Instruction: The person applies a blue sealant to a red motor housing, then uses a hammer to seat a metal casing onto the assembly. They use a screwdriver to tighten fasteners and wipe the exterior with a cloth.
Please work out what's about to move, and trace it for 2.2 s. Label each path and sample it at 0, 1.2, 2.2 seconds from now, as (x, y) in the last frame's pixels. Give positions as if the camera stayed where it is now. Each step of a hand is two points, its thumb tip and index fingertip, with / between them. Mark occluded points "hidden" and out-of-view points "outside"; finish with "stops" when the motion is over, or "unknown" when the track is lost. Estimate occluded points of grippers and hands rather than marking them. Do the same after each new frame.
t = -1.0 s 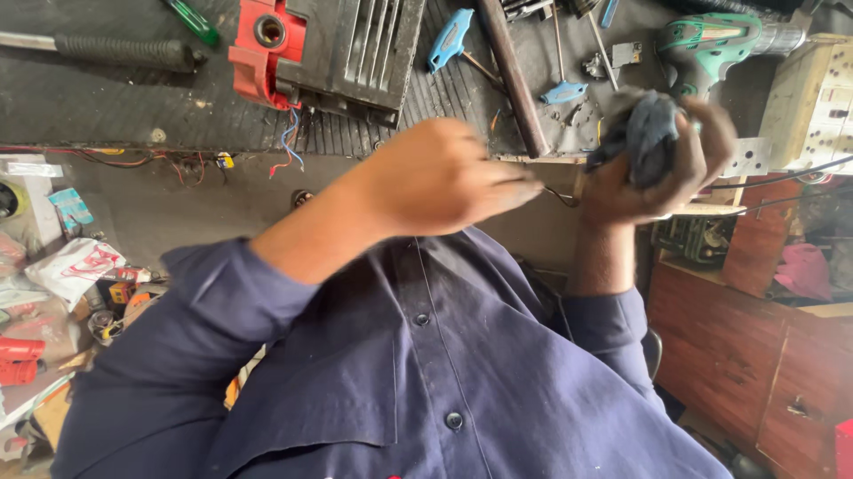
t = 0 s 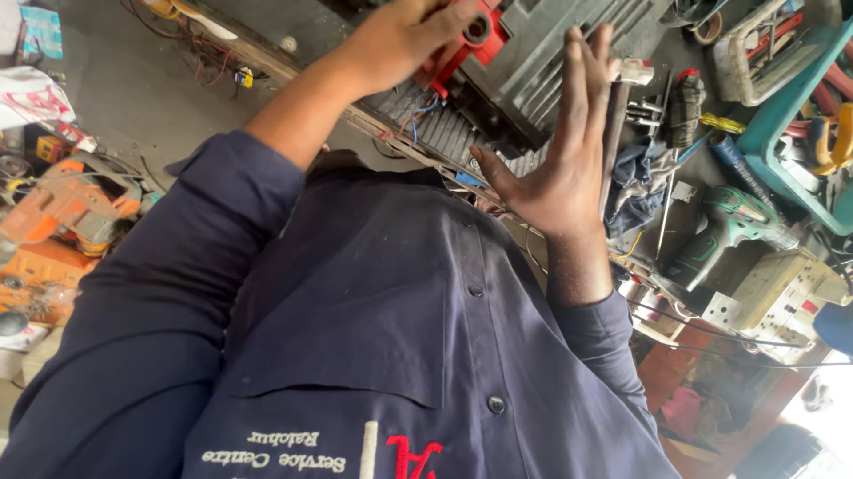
red and gray motor housing assembly: (526, 60) (516, 86) (564, 129)
left hand: (466, 16)/(467, 18) (467, 57)/outside (490, 149)/(501, 75)
right hand: (480, 148)/(572, 55) (490, 169)/(555, 134) (588, 193)/(622, 176)

